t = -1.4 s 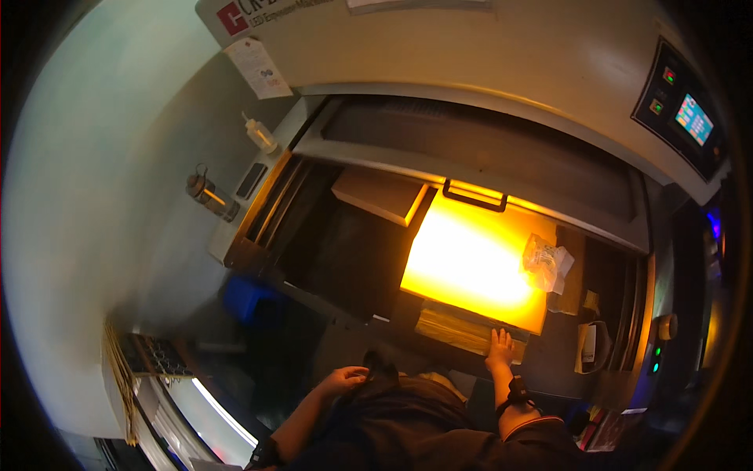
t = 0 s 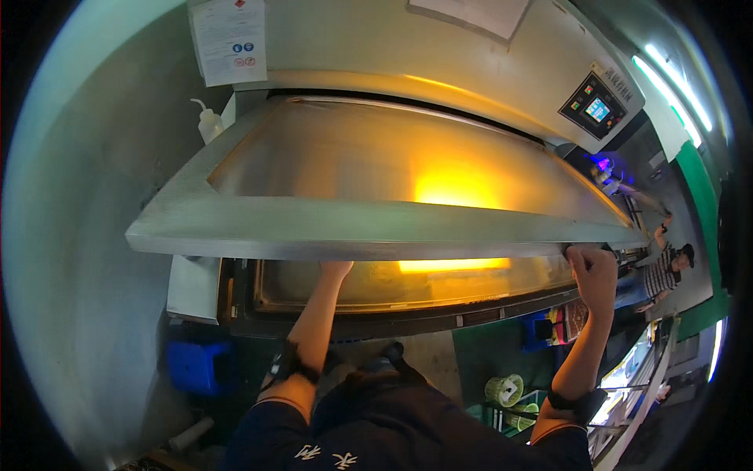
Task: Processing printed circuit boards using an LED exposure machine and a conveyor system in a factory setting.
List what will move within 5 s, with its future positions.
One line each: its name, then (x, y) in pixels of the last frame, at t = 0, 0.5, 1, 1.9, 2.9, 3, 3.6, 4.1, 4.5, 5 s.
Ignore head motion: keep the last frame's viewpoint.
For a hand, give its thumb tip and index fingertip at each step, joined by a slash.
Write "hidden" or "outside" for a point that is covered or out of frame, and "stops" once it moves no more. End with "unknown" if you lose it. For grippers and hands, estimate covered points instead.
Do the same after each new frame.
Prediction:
exposure machine lid with black handle: (400, 177) (527, 149) (648, 435) stops
circuit board with bold black slot pattern: hidden (388, 223) (449, 220) outside outside outside outside hidden hidden hidden
long finely striped circuit board: hidden hidden hidden outside outside outside (419, 215) (370, 217) (387, 200) (396, 198)
squarish gray circuit board: hidden hidden hidden outside outside outside outside outside (564, 468) (602, 452)
left hand: (368, 244)/(359, 232) (345, 228)/(313, 207) (376, 252)/(376, 239) (417, 433)/(415, 427) outside (480, 467)/(486, 462) (373, 249)/(372, 240) (353, 256)/(363, 261) (393, 271)/(387, 246) (412, 272)/(406, 247)
right hand: (570, 258)/(582, 273) (619, 218)/(614, 200) (505, 291)/(531, 284) outside outside outside (420, 427)/(423, 419) (501, 405)/(507, 395) outside/(588, 470) (589, 466)/(593, 462)

